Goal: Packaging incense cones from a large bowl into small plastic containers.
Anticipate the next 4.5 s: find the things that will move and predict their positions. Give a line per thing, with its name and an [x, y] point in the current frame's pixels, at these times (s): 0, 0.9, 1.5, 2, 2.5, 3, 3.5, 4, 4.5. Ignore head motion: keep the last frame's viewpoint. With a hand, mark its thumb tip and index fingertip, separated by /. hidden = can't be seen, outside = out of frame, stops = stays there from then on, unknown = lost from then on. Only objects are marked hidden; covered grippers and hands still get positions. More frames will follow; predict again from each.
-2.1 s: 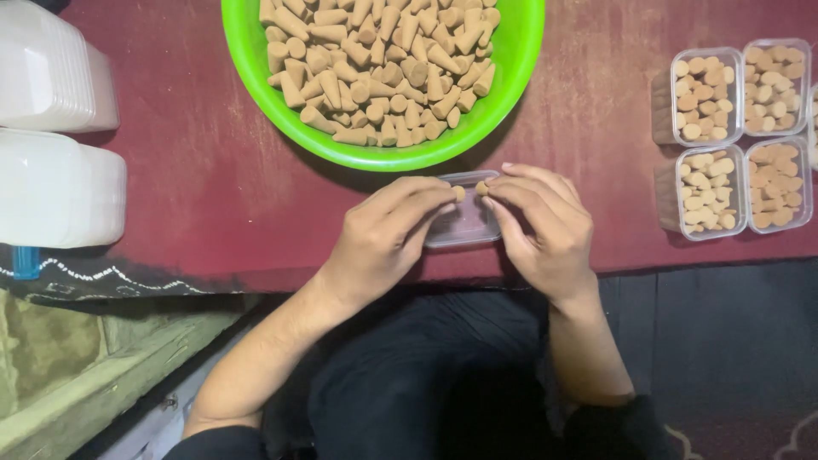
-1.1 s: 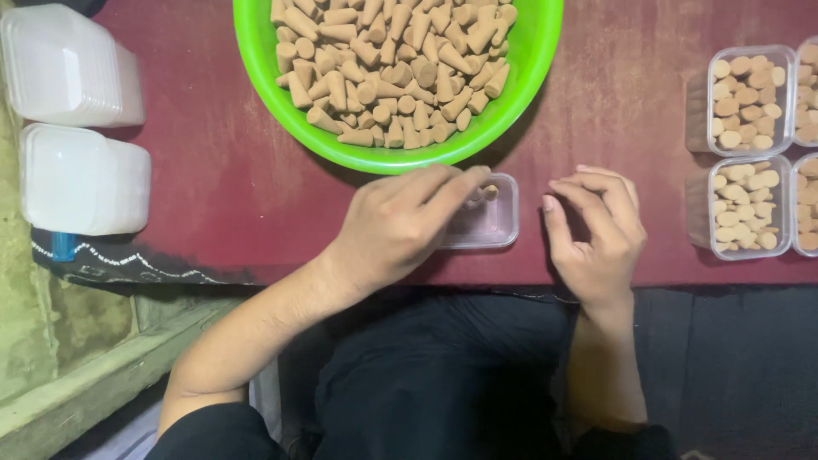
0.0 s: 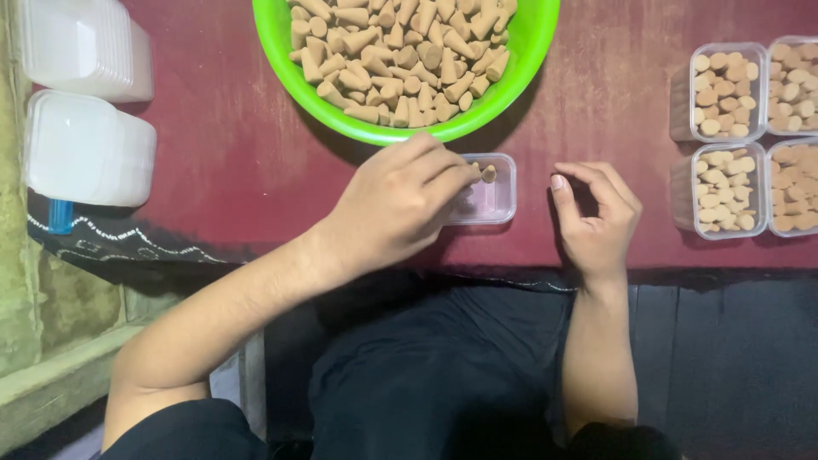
tan incense cone: hidden hidden hidden hidden hidden hidden hidden [577, 102] [569, 141]
tan incense cone: hidden hidden hidden hidden hidden hidden hidden [559, 87] [557, 142]
tan incense cone: hidden hidden hidden hidden hidden [368, 33] [356, 25] [354, 25] outside
left hand: [469, 192]/[472, 173] [448, 154]/[460, 146] [408, 95]/[422, 75] [408, 93]/[412, 72] [400, 97]/[406, 90] [369, 53]/[361, 17] [355, 41]/[345, 8] [352, 38]/[345, 6] outside
right hand: [559, 173]/[557, 168] [555, 178]/[553, 171] [554, 177]/[552, 171] [552, 175]/[550, 168] [554, 171]/[549, 166] [479, 88]/[482, 57] [442, 73]/[437, 35] [559, 91]/[563, 67] [572, 139]/[579, 129]

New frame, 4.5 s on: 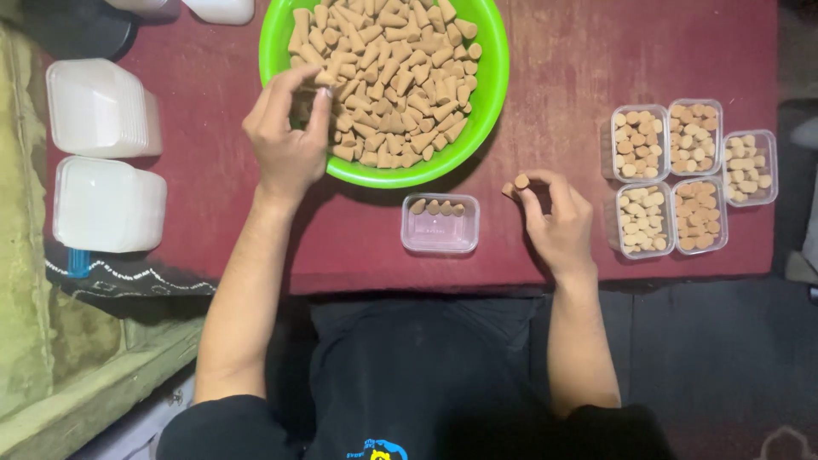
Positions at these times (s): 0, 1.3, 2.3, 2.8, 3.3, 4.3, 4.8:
tan incense cone: [521, 181] [464, 222] stops
tan incense cone: [509, 189] [509, 189] [509, 189] [509, 189] [513, 186] [484, 215] [416, 215]
tan incense cone: [326, 79] [404, 192] [446, 238] [450, 219] stops
tan incense cone: hidden [392, 207] [430, 239] [418, 225] [441, 216] stops
left hand: [321, 87]/[317, 69] [395, 200]/[381, 191] [432, 234]/[429, 223] [419, 223]/[420, 212] [436, 220]/[442, 211] [359, 192]/[356, 178] [321, 191]/[318, 178]
right hand: [521, 184]/[526, 178] [469, 225]/[463, 216] [460, 226]/[454, 226] [457, 217]/[448, 217] [512, 203]/[517, 182] [501, 218]/[490, 215] [416, 218]/[407, 216]

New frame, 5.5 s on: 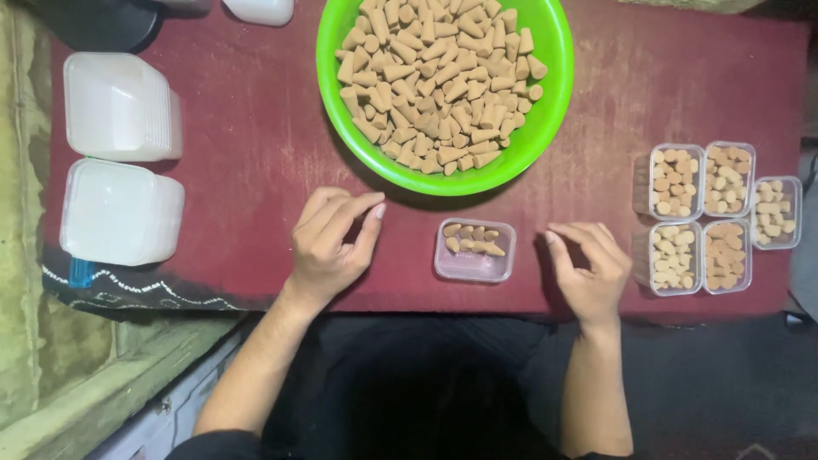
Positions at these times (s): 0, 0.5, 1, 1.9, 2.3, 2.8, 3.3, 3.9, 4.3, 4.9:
tan incense cone: hidden hidden hidden hidden [452, 213] [477, 293] [450, 268] hidden hidden hidden
tan incense cone: hidden hidden hidden hidden [464, 211] [491, 297] [544, 272] [546, 268] [549, 270] [501, 266]
left hand: [379, 206]/[385, 197] [467, 102]/[447, 82] [432, 39]/[434, 37] [399, 62]/[449, 37] [452, 223]/[460, 205] [486, 298]/[492, 284] [441, 274]/[457, 261] [475, 266]/[485, 266] [491, 262]/[489, 267] [436, 236]/[441, 236]
right hand: [548, 229]/[547, 228] [560, 231]/[556, 227] [560, 233]/[557, 228] [558, 229]/[555, 227] [567, 231]/[570, 223] [493, 304]/[502, 292] [538, 276]/[551, 271] [547, 270]/[562, 267] [557, 277]/[569, 276] [522, 276]/[518, 278]

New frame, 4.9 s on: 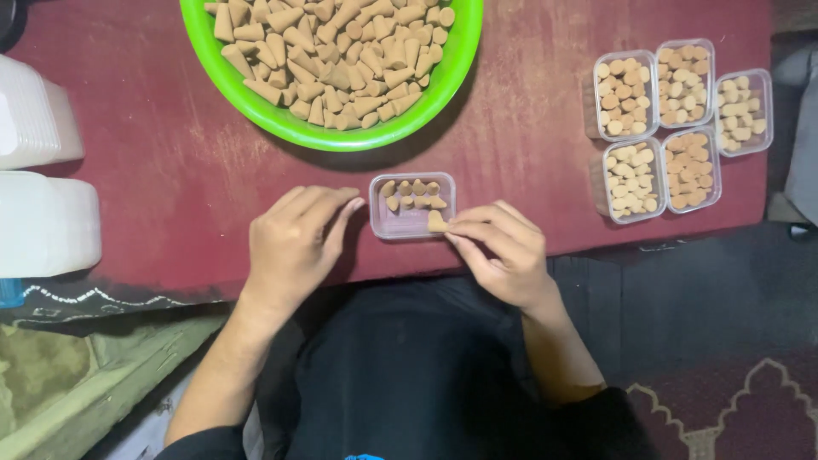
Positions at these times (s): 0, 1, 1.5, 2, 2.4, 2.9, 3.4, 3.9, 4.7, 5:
tan incense cone: hidden hidden hidden hidden hidden hidden hidden [249, 139] [250, 156] [249, 155]
left hand: [352, 200]/[357, 198] [311, 168]/[308, 161] [320, 1]/outside [348, 32]/outside [337, 16]/outside [336, 29]/outside [302, 21]/outside [240, 156]/[223, 125] [243, 173]/[228, 149] [244, 171]/[228, 147]
right hand: [450, 230]/[444, 231] [450, 220]/[434, 221] [500, 197]/[496, 195] [507, 198]/[501, 195] [507, 198]/[501, 195] [503, 195]/[496, 192] [495, 196]/[488, 191] [394, 90]/[385, 63] [367, 44]/outside [371, 39]/[362, 20]

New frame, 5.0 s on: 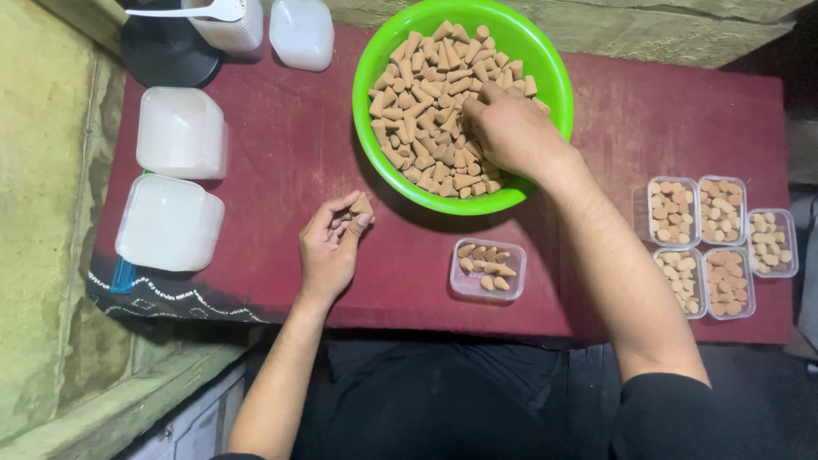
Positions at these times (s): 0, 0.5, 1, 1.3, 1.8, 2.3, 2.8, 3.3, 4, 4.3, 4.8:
small clear plastic container: [487, 270] [487, 270] [487, 270] [487, 270] [487, 270] [502, 275] [515, 280] stops
tan incense cone: hidden hidden hidden hidden [569, 248] [569, 248] [572, 294] [507, 286] stops
tan incense cone: [362, 204] [358, 209] [461, 240] [550, 228] [543, 241] [543, 241] [543, 241] [543, 241] [543, 241] [543, 241] hidden
tan incense cone: hidden [571, 151] [561, 235] [577, 236] [580, 237] [574, 236] [574, 236] [574, 236] hidden hidden hidden
small bunch of tan incense cones: hidden hidden hidden [558, 219] [551, 218] [551, 218] [551, 218] [551, 218] [551, 218] [548, 228] [544, 251]
left hand: [365, 217]/[357, 196] [365, 219]/[356, 199] [481, 249]/[485, 229] [556, 238]/[556, 228] [566, 244]/[578, 215] [491, 299]/[512, 247] [482, 307]/[490, 254] [414, 267]/[402, 235] [412, 261]/[401, 231] [413, 262]/[403, 235] [519, 292]/[517, 271]
right hand: [483, 136]/[478, 122] [561, 159]/[568, 139] [556, 238]/[565, 226] [575, 247]/[588, 225] [603, 254]/[602, 239] [606, 264]/[600, 248] [575, 296]/[581, 292] [513, 287]/[514, 289] [553, 228]/[559, 205] [540, 223]/[539, 207] [540, 259]/[559, 235]

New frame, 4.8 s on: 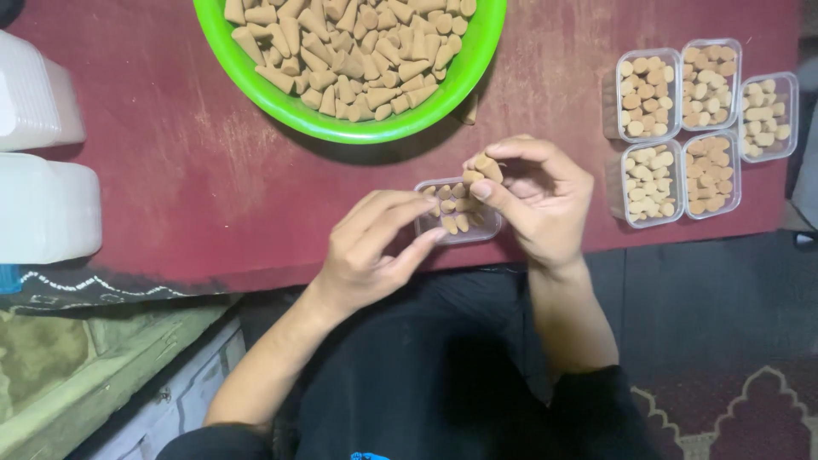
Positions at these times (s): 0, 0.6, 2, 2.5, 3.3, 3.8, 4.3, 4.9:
small bunch of tan incense cones: [483, 170] [533, 158] [514, 153] stops
tan incense cone: hidden [449, 193] [439, 222] stops
tan incense cone: hidden hidden [563, 166] [552, 178] [477, 206] [489, 190] [485, 193] [481, 197]
left hand: [444, 229]/[436, 205] [451, 201]/[460, 179] [428, 216]/[436, 214] [297, 170]/[300, 163] [277, 165]/[267, 150] [281, 167]/[267, 148] [283, 168]/[267, 148] [288, 171]/[272, 151]
right hand: [472, 183]/[493, 149] [541, 158]/[568, 139] [556, 166]/[576, 158] [526, 182]/[552, 193] [484, 204]/[479, 201] [504, 194]/[495, 185] [495, 200]/[486, 193] [497, 215]/[487, 207]

